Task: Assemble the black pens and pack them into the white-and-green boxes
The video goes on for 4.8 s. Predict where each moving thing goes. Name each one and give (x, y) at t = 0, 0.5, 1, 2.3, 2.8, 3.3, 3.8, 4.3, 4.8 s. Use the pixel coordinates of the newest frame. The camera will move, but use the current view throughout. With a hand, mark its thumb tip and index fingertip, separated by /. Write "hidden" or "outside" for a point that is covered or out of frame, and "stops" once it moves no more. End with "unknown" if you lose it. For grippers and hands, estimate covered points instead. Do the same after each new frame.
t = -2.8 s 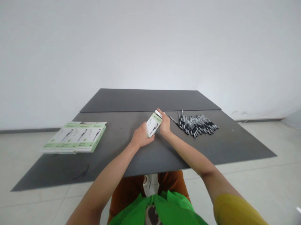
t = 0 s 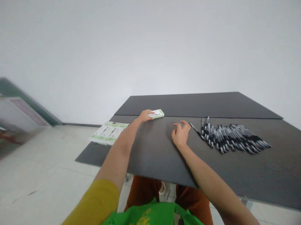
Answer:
white-and-green pen box: (156, 114) (165, 114) (164, 111) stops
white-and-green pen box: (119, 133) (119, 133) (119, 133) (120, 132) (144, 140) (142, 141) (163, 136) (172, 125) (167, 133)
left hand: (153, 119)/(154, 113) (162, 118)/(165, 114) (160, 111)/(163, 111) (124, 138)/(123, 132) (149, 149)/(145, 138) (142, 147)/(141, 141) (163, 138)/(167, 131) (164, 131)/(162, 122) (169, 140)/(163, 129)
right hand: (176, 129)/(174, 124) (177, 128)/(173, 125) (178, 128)/(173, 125) (167, 133)/(163, 134) (173, 131)/(169, 131) (192, 123)/(189, 123) (170, 135)/(170, 131) (182, 117)/(180, 124) (184, 126)/(184, 127)

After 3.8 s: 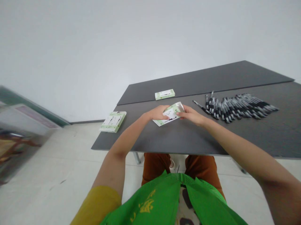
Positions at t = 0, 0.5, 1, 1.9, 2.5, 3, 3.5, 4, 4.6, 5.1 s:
white-and-green pen box: (168, 114) (178, 102) (172, 111) (169, 110) (170, 110) (176, 110) (180, 105) stops
bunch of black pens: hidden hidden hidden (195, 112) (200, 101) (220, 90) (239, 85) (247, 83) (236, 86) (205, 97)
left hand: (169, 118)/(172, 111) (169, 111)/(166, 103) (175, 119)/(168, 111) (174, 119)/(166, 110) (173, 119)/(166, 110) (183, 120)/(182, 112) (208, 105)/(208, 105) (206, 106)/(208, 105) (202, 99)/(201, 100) (204, 87)/(204, 88)
right hand: (176, 113)/(176, 110) (186, 94)/(185, 102) (189, 104)/(188, 106) (192, 107)/(191, 109) (194, 96)/(191, 108) (211, 93)/(215, 93) (229, 85)/(231, 88) (235, 84)/(235, 87) (229, 85)/(223, 85) (198, 95)/(199, 98)

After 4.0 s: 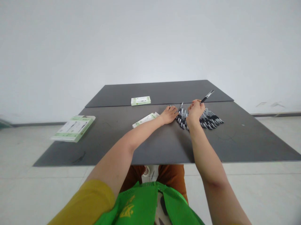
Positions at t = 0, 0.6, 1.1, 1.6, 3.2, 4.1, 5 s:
bunch of black pens: (203, 101) (196, 102) (172, 109) (192, 103) (189, 104) (193, 109) (203, 106)
left hand: (175, 116)/(178, 115) (172, 110)/(171, 110) (172, 99)/(173, 100) (179, 109)/(182, 109) (180, 98)/(181, 100) (175, 113)/(179, 111) (172, 119)/(173, 118)
right hand: (195, 100)/(195, 102) (191, 101)/(188, 99) (167, 106)/(168, 109) (186, 102)/(186, 103) (186, 102)/(183, 102) (195, 102)/(190, 106) (204, 99)/(200, 105)

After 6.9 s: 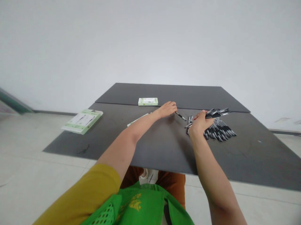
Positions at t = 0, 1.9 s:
left hand: (175, 112)/(176, 113) (183, 126)/(186, 126)
right hand: (203, 110)/(206, 114) (212, 106)/(206, 115)

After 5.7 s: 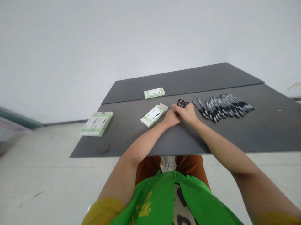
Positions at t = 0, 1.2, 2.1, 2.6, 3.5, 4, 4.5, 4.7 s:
white-and-green pen box: (154, 115) (162, 112) (164, 111) (165, 111) (164, 107) (161, 107) (157, 106) (158, 106)
bunch of black pens: (181, 108) (186, 106) (187, 106) (182, 103) (172, 99) hidden hidden hidden
left hand: (183, 117)/(182, 116) (164, 123)/(162, 102) (168, 119)/(167, 105) (168, 117)/(166, 103) (172, 113)/(160, 102) stops
right hand: (174, 105)/(179, 109) (190, 98)/(190, 100) (187, 99)/(184, 100) unknown

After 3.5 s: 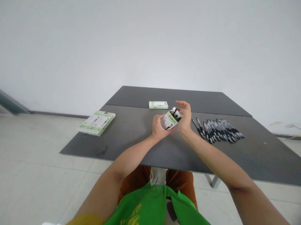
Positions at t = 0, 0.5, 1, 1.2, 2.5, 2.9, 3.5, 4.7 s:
white-and-green pen box: (170, 120) (167, 120) (165, 118) (166, 119) (159, 112) (161, 120) stops
black pen: (197, 128) (197, 128) (197, 128) (197, 128) (197, 128) (197, 128) hidden (188, 127)
left hand: (174, 127)/(165, 115) (174, 126)/(164, 115) (174, 125)/(164, 115) (174, 126)/(164, 115) (163, 120)/(158, 109) (163, 120)/(160, 117) (162, 119)/(163, 119) (176, 132)/(174, 133)
right hand: (181, 111)/(179, 103) (170, 107)/(173, 100) (170, 107)/(166, 109) (170, 111)/(167, 109) (202, 111)/(199, 112) (202, 122)/(205, 126) unknown

